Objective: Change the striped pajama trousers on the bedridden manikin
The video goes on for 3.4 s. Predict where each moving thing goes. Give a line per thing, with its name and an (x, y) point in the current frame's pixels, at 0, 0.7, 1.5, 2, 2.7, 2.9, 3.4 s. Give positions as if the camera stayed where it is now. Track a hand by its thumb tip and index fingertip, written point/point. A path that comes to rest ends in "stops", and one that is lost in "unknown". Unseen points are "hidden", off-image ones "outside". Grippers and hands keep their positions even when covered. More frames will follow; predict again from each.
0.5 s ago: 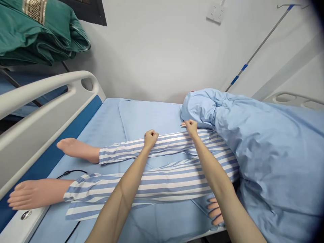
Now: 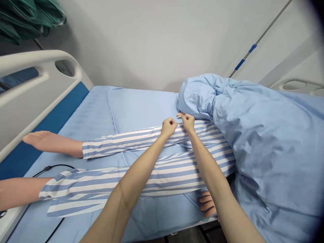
blue and white striped pajama trousers: (162, 161) (165, 162) (168, 162) (148, 172) (165, 170) stops
left hand: (174, 124)/(171, 126) (178, 127)/(175, 129) (74, 179)/(68, 187) (66, 181)/(60, 188) (100, 177)/(93, 184) (101, 178)/(95, 184) (98, 189)/(92, 196)

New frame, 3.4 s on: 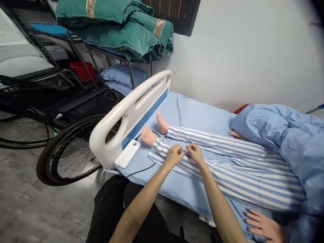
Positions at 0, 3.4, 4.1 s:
left hand: (181, 154)/(180, 155) (165, 185)/(161, 190) unknown

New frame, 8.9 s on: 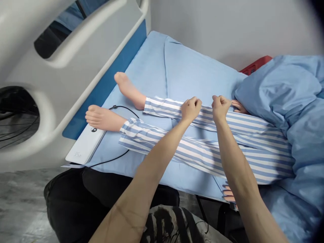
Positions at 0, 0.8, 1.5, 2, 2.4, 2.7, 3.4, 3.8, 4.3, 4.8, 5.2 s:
blue and white striped pajama trousers: (210, 138) (207, 136) (214, 141) (215, 140) (214, 150) (216, 155) (202, 160) (209, 159) (215, 149) (216, 144) (212, 143)
left hand: (200, 98)/(198, 105) (208, 102)/(205, 106) (220, 106)/(216, 110) (179, 91)/(178, 94) (154, 116)/(153, 121) (128, 146)/(128, 151) (143, 126)/(138, 134) (152, 127)/(147, 134) (166, 130)/(160, 138) (196, 143)/(189, 150) (210, 152)/(202, 158)
right hand: (214, 93)/(217, 104) (241, 105)/(242, 112) (252, 108)/(254, 114) (253, 110)/(255, 116) unknown

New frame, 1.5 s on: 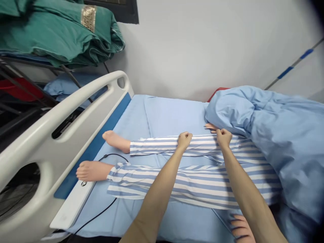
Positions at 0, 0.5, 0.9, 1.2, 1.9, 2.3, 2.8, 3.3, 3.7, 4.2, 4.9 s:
blue and white striped pajama trousers: (200, 167) (198, 166) (187, 177) (187, 183) (175, 191) (181, 188) (189, 177) (192, 171) (191, 170) (192, 170) (194, 167)
left hand: (191, 135)/(189, 139) (156, 132)/(156, 134) (135, 159)/(135, 163) (113, 195)/(114, 200) (126, 171)/(123, 179) (134, 169)/(130, 178) (145, 169)/(142, 178) (173, 174)/(170, 184) (188, 181)/(184, 189) (199, 181)/(194, 188) (224, 189)/(220, 193)

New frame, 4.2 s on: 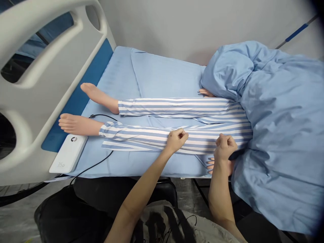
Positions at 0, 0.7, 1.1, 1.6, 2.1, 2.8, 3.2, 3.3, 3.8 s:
blue and white striped pajama trousers: (182, 126) (180, 125) (187, 126) (188, 124) (188, 128) (190, 126) (184, 125) (182, 124) (177, 123)
left hand: (188, 134)/(183, 139) (208, 140)/(204, 143) (183, 138)/(178, 142) (124, 126)/(119, 133) (113, 123)/(108, 130) (148, 125)/(144, 130) (157, 125)/(153, 131) (170, 130)/(167, 135) (174, 131)/(168, 136)
right hand: (221, 133)/(221, 144) (232, 132)/(234, 142) (231, 134)/(233, 142) (202, 124)/(204, 133) (124, 123)/(135, 130) (157, 123)/(164, 132) (168, 129)/(173, 136) (178, 127)/(182, 135) (211, 125)/(216, 133)

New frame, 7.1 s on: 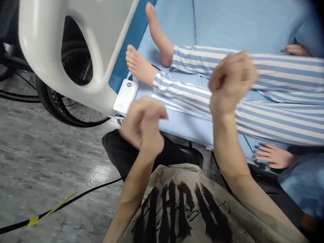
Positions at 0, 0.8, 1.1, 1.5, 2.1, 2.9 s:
blue and white striped pajama trousers: (248, 98) (254, 100) (253, 97) (240, 97) (231, 97) (226, 95)

